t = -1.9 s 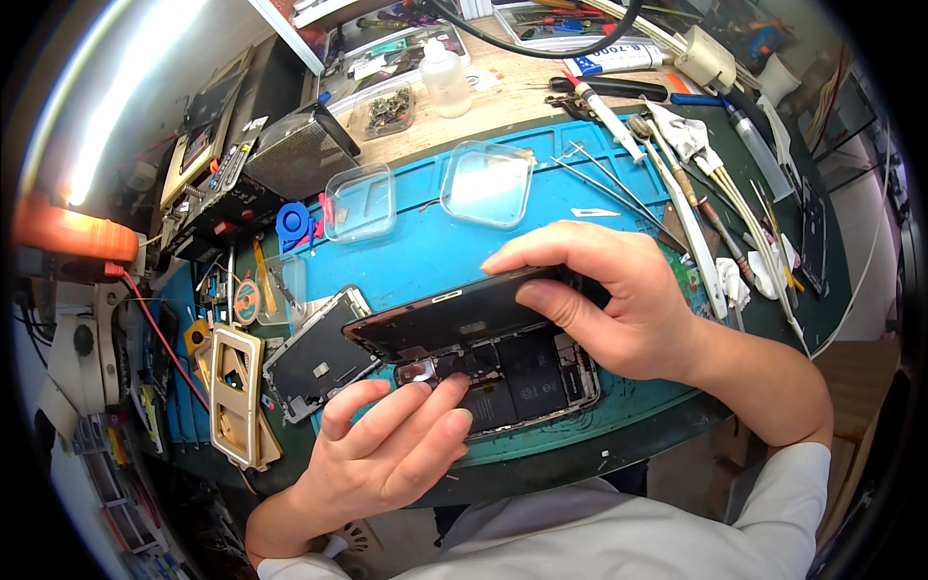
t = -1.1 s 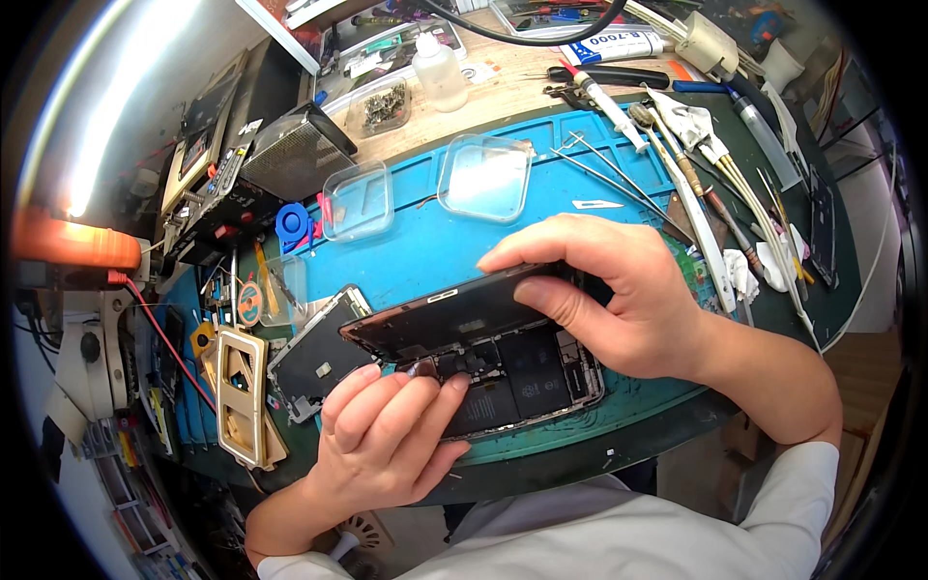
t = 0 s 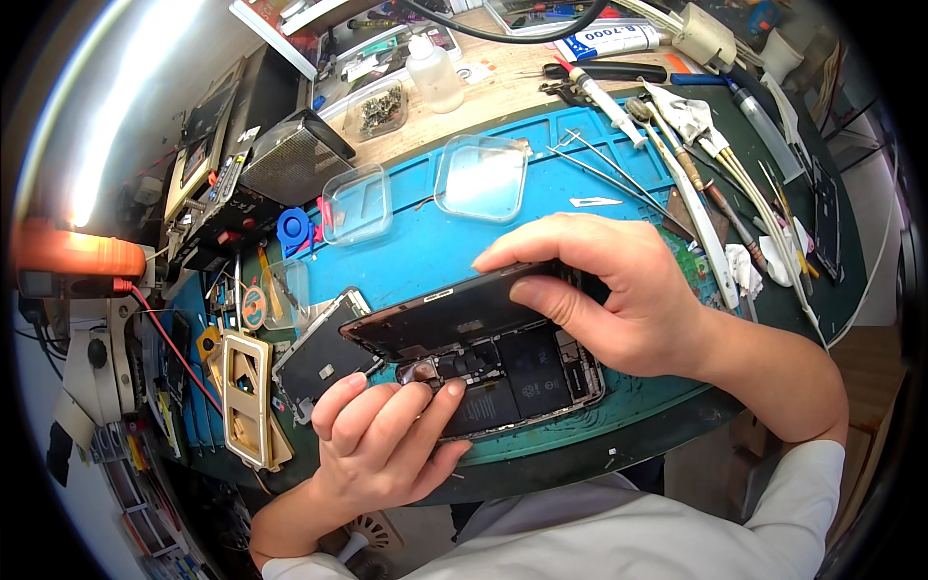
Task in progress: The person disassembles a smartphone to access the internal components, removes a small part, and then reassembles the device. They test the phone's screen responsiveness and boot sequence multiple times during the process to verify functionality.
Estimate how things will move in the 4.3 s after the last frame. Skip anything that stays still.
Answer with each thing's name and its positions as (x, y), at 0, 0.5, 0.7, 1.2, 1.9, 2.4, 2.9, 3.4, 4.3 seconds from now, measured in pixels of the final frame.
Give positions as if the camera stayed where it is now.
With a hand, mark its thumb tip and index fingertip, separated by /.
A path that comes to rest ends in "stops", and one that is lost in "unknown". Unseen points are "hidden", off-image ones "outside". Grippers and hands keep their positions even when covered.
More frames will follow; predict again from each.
black smartphone: (489, 357) (490, 362) (488, 365) (495, 379) (488, 384) (491, 377) (496, 365) stops
left hand: (457, 439)/(448, 389) (454, 438)/(447, 388) (455, 438)/(446, 390) (472, 431)/(451, 372) (409, 381)/(306, 283) (465, 343)/(398, 279) (481, 349)/(402, 288) stops
right hand: (519, 292)/(499, 265) (524, 303)/(499, 277) (528, 317)/(510, 292) (533, 324)/(509, 307) (534, 321)/(517, 303) (551, 309)/(515, 292) (566, 396)/(521, 366) (565, 402)/(516, 369) (563, 405)/(516, 373)

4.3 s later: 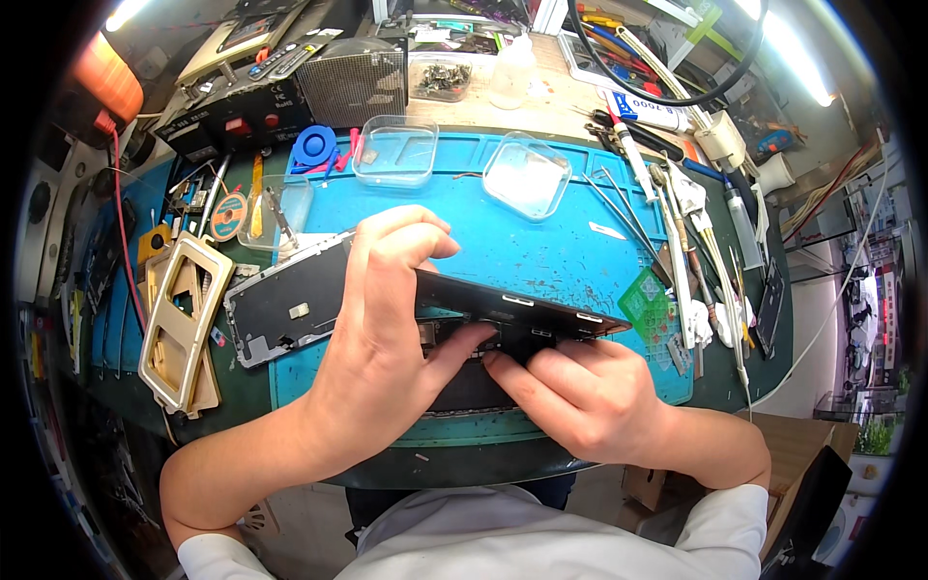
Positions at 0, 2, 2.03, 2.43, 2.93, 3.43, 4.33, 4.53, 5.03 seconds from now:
black smartphone: (496, 341) (496, 335) (496, 335) (501, 332) (485, 341) (485, 375) (491, 367) (485, 357) (489, 365)
left hand: (473, 329)/(449, 243) (452, 309)/(451, 268) (452, 309)/(451, 268) unknown
right hand: (539, 401)/(507, 359) (514, 390)/(496, 360) (514, 389)/(496, 360) (514, 388)/(496, 358) (513, 368)/(513, 356) (583, 350)/(588, 299) (563, 408)/(541, 303) (597, 294)/(603, 179) (672, 178)/(678, 135)

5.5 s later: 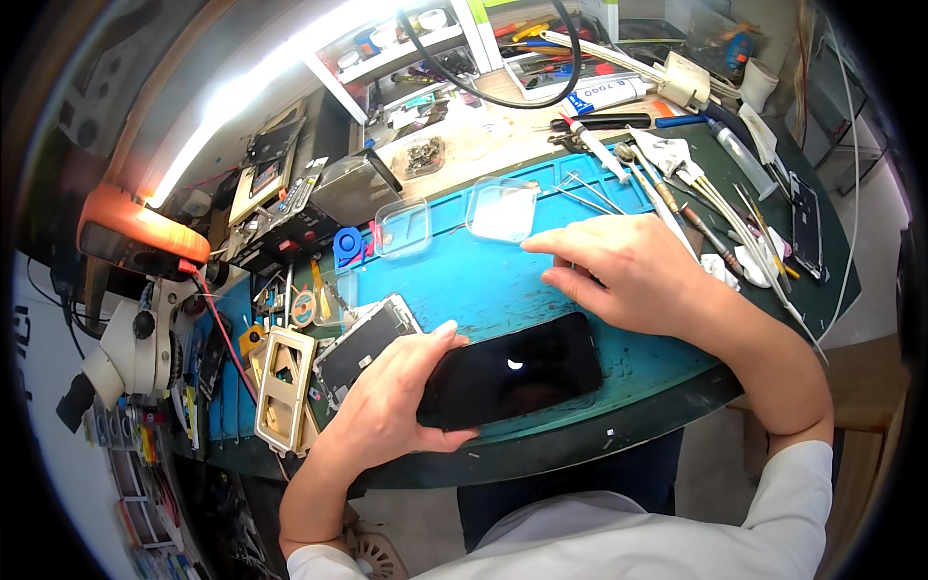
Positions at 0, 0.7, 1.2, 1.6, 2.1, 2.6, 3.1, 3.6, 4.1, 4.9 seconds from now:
left hand: (467, 426)/(457, 322) (467, 423)/(460, 319) (464, 425)/(457, 321) (461, 425)/(453, 319) (462, 425)/(451, 320) (461, 425)/(453, 319) (469, 424)/(462, 320) (469, 423)/(463, 323) (467, 422)/(462, 321) (477, 433)/(435, 301)
right hand: (554, 277)/(540, 251) (557, 274)/(539, 247) (556, 275)/(537, 246) (555, 273)/(537, 245) (552, 270)/(532, 240) (555, 272)/(539, 243) (558, 268)/(536, 243) (557, 266)/(535, 238) (557, 268)/(535, 241) (566, 262)/(536, 235)

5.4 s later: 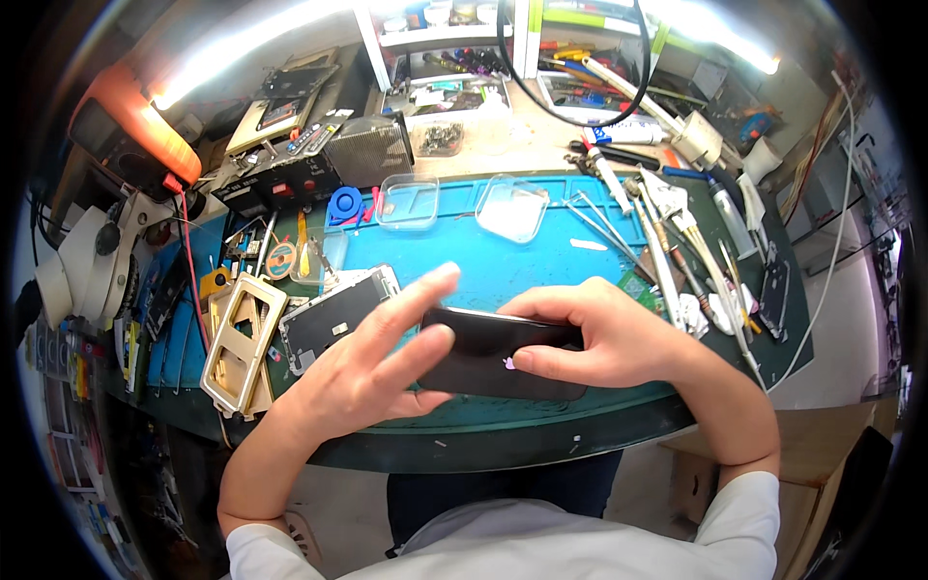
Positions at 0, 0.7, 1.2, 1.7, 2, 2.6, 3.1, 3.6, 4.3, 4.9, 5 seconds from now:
black smartphone: (500, 357) (505, 324) (500, 343) (501, 350) (509, 345) (522, 350) (523, 367) stops
detached phone screen assembly: (338, 319) (338, 319) (338, 319) (338, 319) (338, 319) (338, 319) (342, 317) (381, 304) (426, 239) (445, 248) (445, 249)
left hand: (445, 394)/(450, 306) (450, 320)/(482, 311) (446, 345)/(489, 348) (449, 350)/(491, 360) (449, 360)/(461, 393) (276, 301)/(257, 246) (325, 376)/(304, 290) (319, 343)/(327, 257) (325, 235)/(351, 206) (340, 243)/(372, 216) (341, 242)/(373, 215)
right hand: (523, 367)/(500, 326) (526, 335)/(503, 277) (525, 342)/(499, 304) (526, 341)/(496, 315) (535, 335)/(510, 307) (545, 337)/(576, 335) (555, 294)/(575, 299) (532, 289)/(525, 211) (503, 257)/(489, 236) (522, 259)/(517, 246) (520, 260)/(515, 247)

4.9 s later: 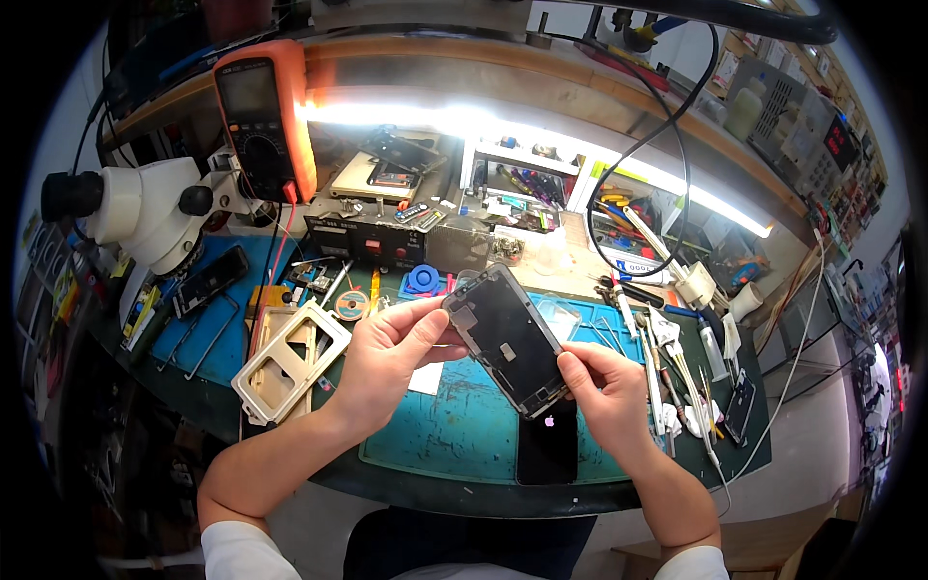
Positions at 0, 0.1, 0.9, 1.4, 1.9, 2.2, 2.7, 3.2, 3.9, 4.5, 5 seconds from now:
detached phone screen assembly: (508, 339) (507, 340) (500, 342) (503, 340) (500, 341) (500, 341) (495, 335) (488, 339) stops
left hand: (440, 312)/(461, 299) (441, 312)/(462, 299) (449, 320)/(457, 295) (438, 309)/(450, 293) (445, 318)/(458, 300) (446, 320)/(458, 300) (436, 310)/(447, 294) (435, 313)/(438, 289) stops
right hand: (563, 360)/(557, 350) (561, 360)/(555, 350) (552, 371)/(548, 358) (555, 364)/(546, 354) (553, 365)/(546, 353) (554, 364)/(546, 351) (562, 362)/(545, 341) (558, 366)/(532, 343) unknown

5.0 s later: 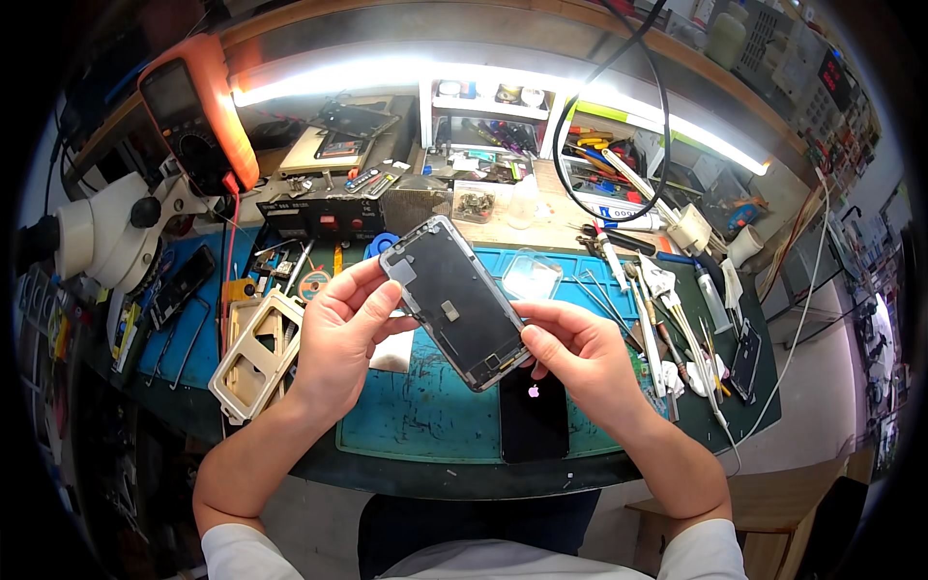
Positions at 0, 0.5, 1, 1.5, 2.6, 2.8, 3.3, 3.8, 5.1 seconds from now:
detached phone screen assembly: (454, 303) (461, 314) (462, 316) (403, 357) (418, 360) (334, 385) outside outside hidden
left hand: (392, 284)/(400, 256) (398, 290)/(407, 261) (398, 290)/(413, 264) (378, 294)/(390, 256) (411, 368)/(404, 269) (327, 414)/(293, 356) outside unknown
right hand: (528, 332)/(508, 307) (521, 338)/(512, 329) (521, 338)/(509, 330) (578, 286)/(545, 285) (590, 317)/(587, 307) (603, 315)/(595, 301) (443, 476)/(420, 448) outside unknown

